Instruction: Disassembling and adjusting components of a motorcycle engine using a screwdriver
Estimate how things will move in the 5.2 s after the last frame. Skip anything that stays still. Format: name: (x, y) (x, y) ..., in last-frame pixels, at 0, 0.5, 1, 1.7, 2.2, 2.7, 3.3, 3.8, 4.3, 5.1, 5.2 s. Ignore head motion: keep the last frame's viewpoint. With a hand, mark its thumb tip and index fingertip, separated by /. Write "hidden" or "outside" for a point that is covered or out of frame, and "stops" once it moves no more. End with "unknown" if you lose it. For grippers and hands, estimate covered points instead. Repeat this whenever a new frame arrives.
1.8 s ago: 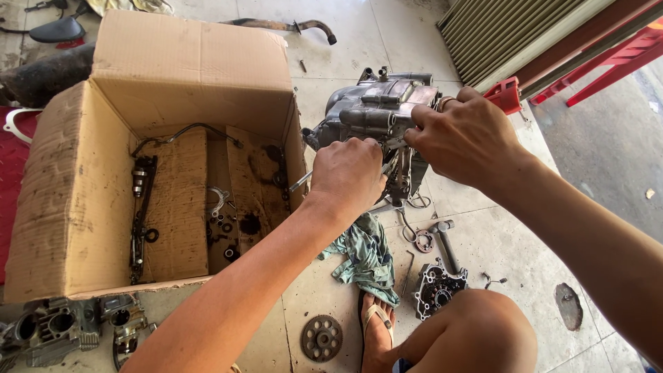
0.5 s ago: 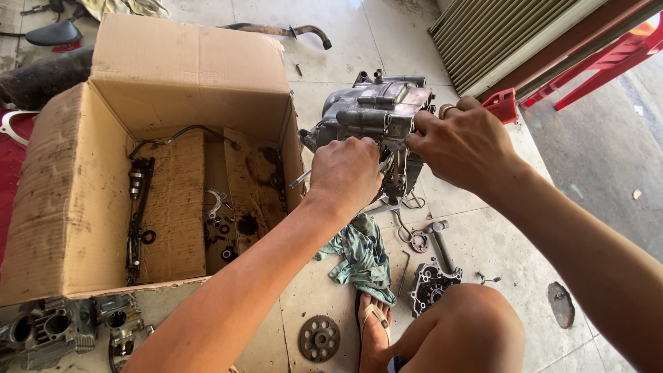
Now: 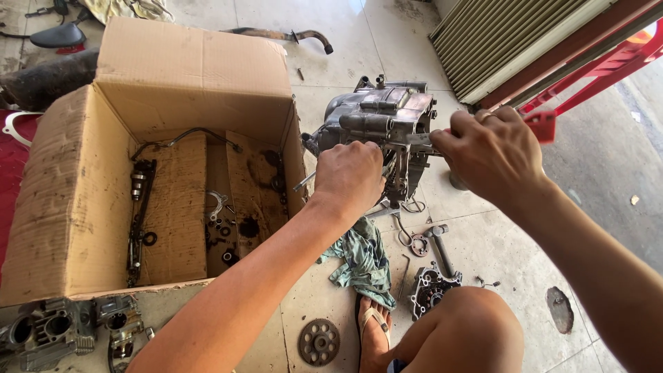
red utility knife: (492, 135) (456, 179) (449, 182) (475, 165) (434, 202) (427, 195) (432, 172) (434, 170) (435, 177) (437, 171) (436, 171)
left hand: (371, 174)/(359, 164) (373, 171)/(362, 165) (377, 175)/(360, 164) (367, 176)/(360, 161) (364, 153)/(370, 140) (360, 145)/(371, 148) (363, 132)/(364, 142) (364, 134)/(369, 141) (370, 151)/(373, 142) (375, 157)/(373, 141) (375, 158)/(373, 144)
right hand: (451, 144)/(447, 144) (423, 166)/(421, 166) (417, 171)/(419, 167) (440, 158)/(440, 153) (425, 209)/(412, 185) (418, 194)/(404, 176) (410, 161)/(397, 155) (413, 165)/(402, 156) (414, 174)/(409, 169) stops

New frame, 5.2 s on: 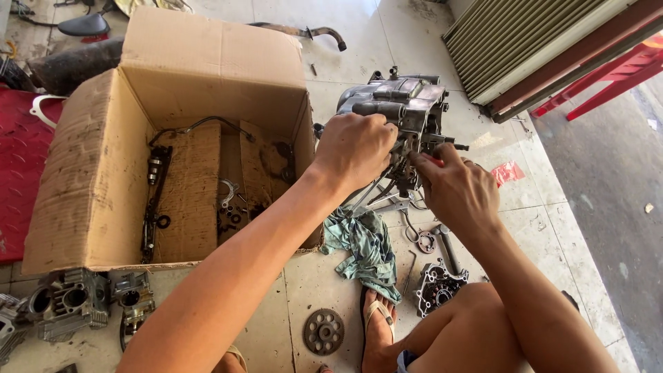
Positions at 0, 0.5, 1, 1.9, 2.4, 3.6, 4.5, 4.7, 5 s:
red utility knife: (441, 164) (442, 163) (447, 175) (457, 106) (447, 95) (453, 120) (453, 121) (454, 122) (457, 128)
left hand: (381, 150)/(380, 136) (379, 150)/(375, 138) (378, 152)/(374, 141) (359, 161)/(377, 162) stops
right hand: (420, 167)/(416, 163) (422, 168)/(417, 165) (428, 174)/(420, 172) (438, 125)/(421, 129) (435, 115)/(420, 122) (429, 125)/(420, 131) (431, 131)/(425, 132) stops

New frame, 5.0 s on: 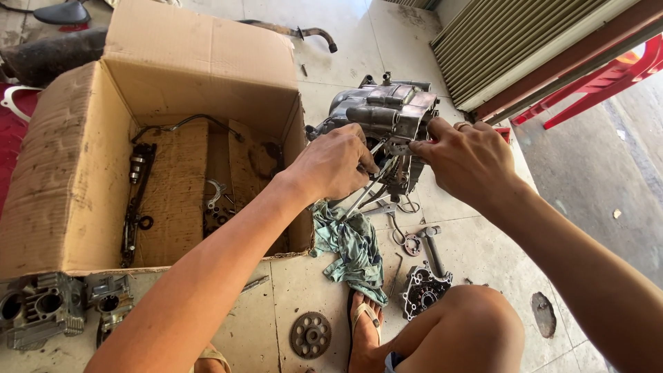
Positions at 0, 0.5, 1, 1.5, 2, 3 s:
red utility knife: (456, 141) (453, 142) (462, 142) (460, 141) (460, 141) (452, 193)
left hand: (359, 172)/(379, 172) (360, 173)/(376, 174) (361, 174)/(378, 176) (361, 173)/(377, 175) (361, 174)/(377, 175) (381, 173)/(351, 131)
right hand: (431, 144)/(426, 147) (434, 144)/(427, 148) (433, 146)/(428, 146) (432, 148)/(429, 147) (433, 143)/(432, 148) (443, 194)/(434, 181)

